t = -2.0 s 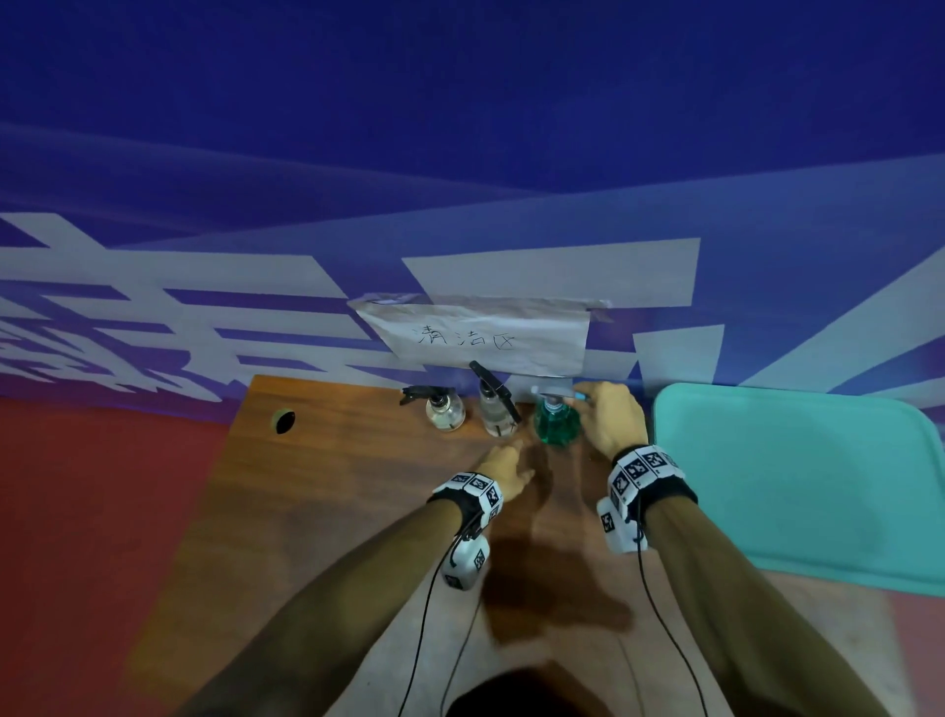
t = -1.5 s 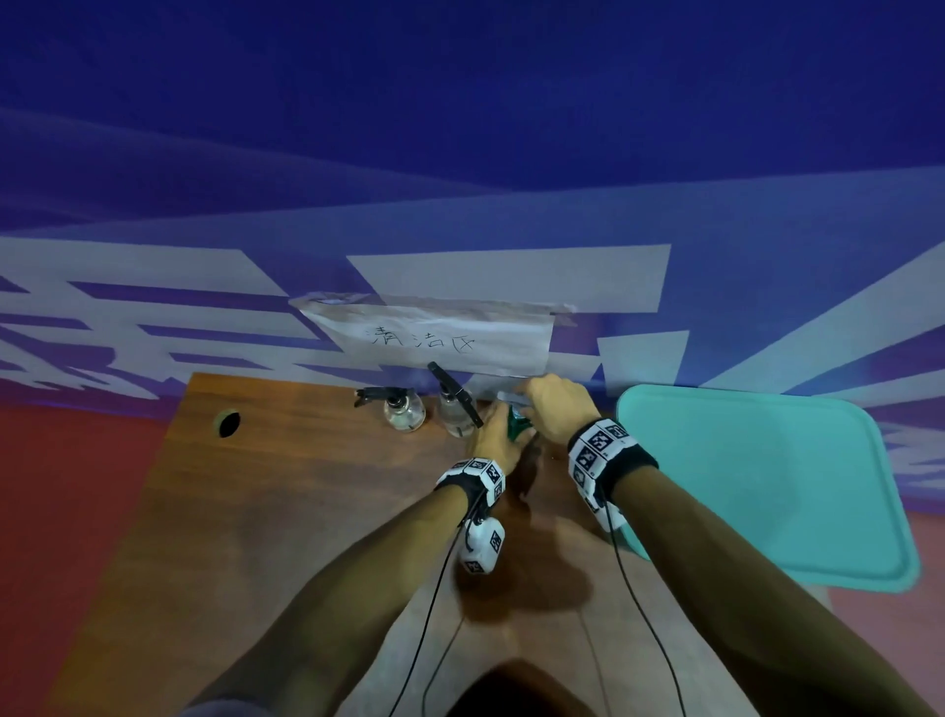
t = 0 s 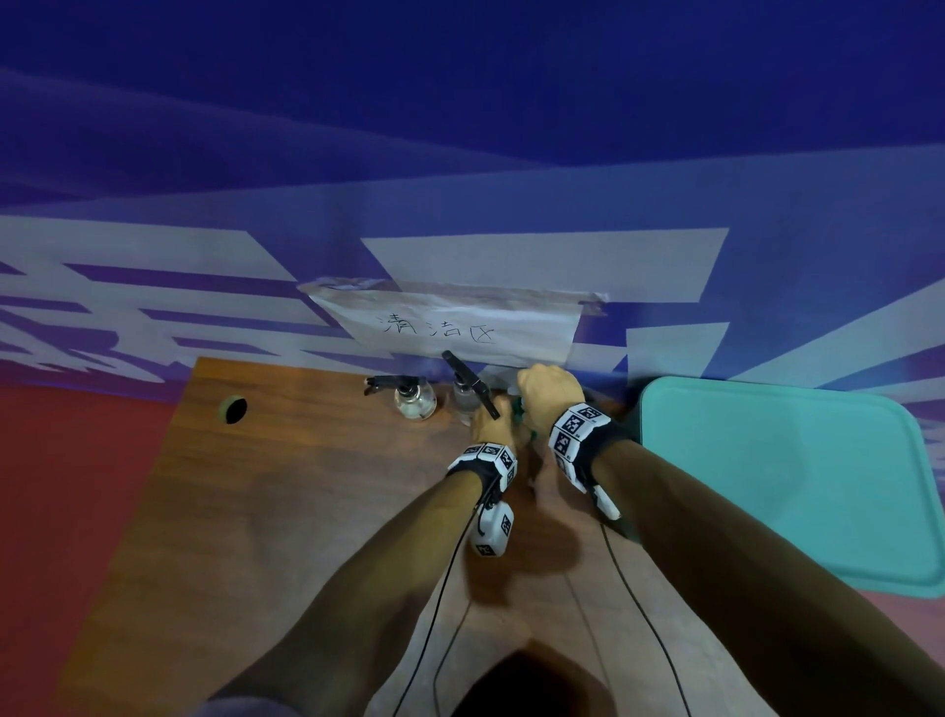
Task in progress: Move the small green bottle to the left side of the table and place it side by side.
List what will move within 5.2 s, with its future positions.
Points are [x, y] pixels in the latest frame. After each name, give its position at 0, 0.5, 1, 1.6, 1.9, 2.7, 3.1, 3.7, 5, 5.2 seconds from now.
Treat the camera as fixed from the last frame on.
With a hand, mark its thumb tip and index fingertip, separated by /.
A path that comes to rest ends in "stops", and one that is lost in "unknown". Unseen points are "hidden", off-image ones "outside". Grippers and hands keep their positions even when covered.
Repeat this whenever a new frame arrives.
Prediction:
small green spray bottle: [518, 412] [519, 414] [516, 412] [514, 414] [516, 415] [511, 441] stops
left hand: [520, 417]/[506, 412] [524, 425]/[518, 418] [523, 417]/[519, 426] [518, 415]/[513, 422] [516, 416]/[511, 420] [440, 435]/[437, 413] [449, 405]/[448, 376] [456, 408]/[457, 384] [471, 410]/[464, 397] [462, 414]/[462, 398]
right hand: [528, 400]/[526, 386] [530, 402]/[529, 388] [520, 399]/[524, 387] [527, 400]/[527, 387] [527, 404]/[527, 387] [477, 369]/[489, 371] [458, 391]/[465, 370] [445, 397]/[454, 355] [454, 392]/[454, 365] [450, 399]/[453, 366]

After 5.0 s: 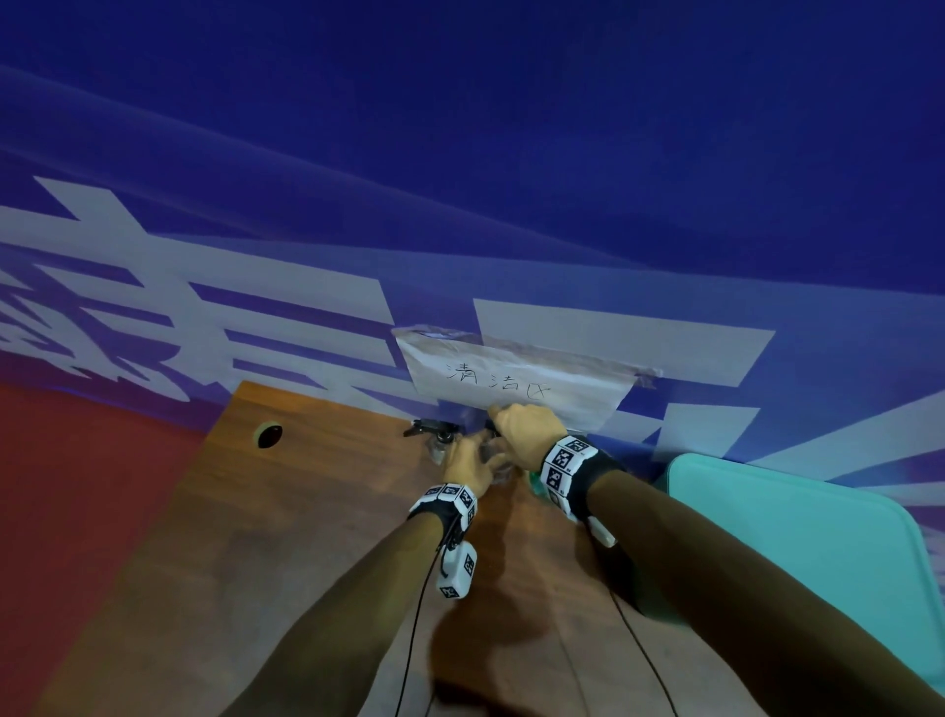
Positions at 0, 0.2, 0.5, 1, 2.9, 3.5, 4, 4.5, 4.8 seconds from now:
left hand: [505, 463]/[498, 450] [498, 465]/[498, 450] [505, 466]/[494, 448] [499, 465]/[499, 452] [496, 449]/[487, 437] [444, 500]/[443, 476] [410, 539]/[397, 522] [413, 509]/[406, 485] [420, 487]/[417, 460]
right hand: [498, 442]/[500, 418] [494, 449]/[499, 418] [497, 441]/[502, 418] [504, 437]/[500, 421] [504, 454]/[508, 416] [481, 505]/[489, 471] [491, 553]/[490, 508] [452, 500]/[455, 463] [432, 460]/[437, 419]

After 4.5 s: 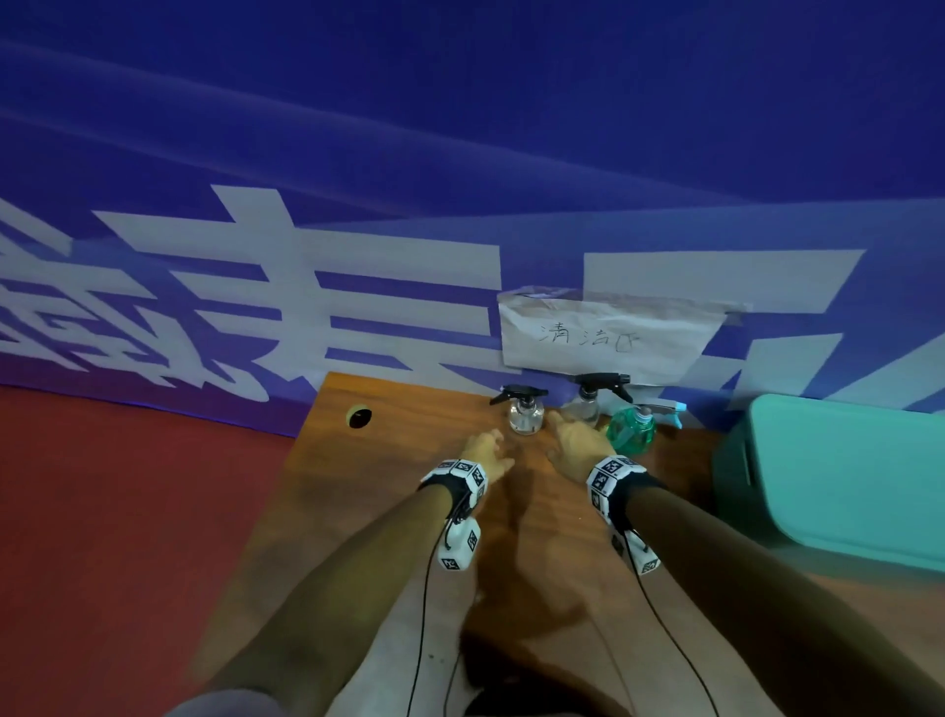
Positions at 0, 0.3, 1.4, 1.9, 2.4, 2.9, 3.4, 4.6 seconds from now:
left hand: [512, 463]/[501, 444] [512, 446]/[504, 425] [521, 426]/[527, 420] [525, 427]/[530, 418] [528, 423]/[533, 419] stops
right hand: [551, 449]/[548, 419] [526, 418]/[524, 383] [533, 407]/[532, 394] [534, 407]/[530, 401] [528, 406]/[531, 396] [530, 407]/[533, 394] [533, 401]/[532, 396] [533, 402]/[537, 390]

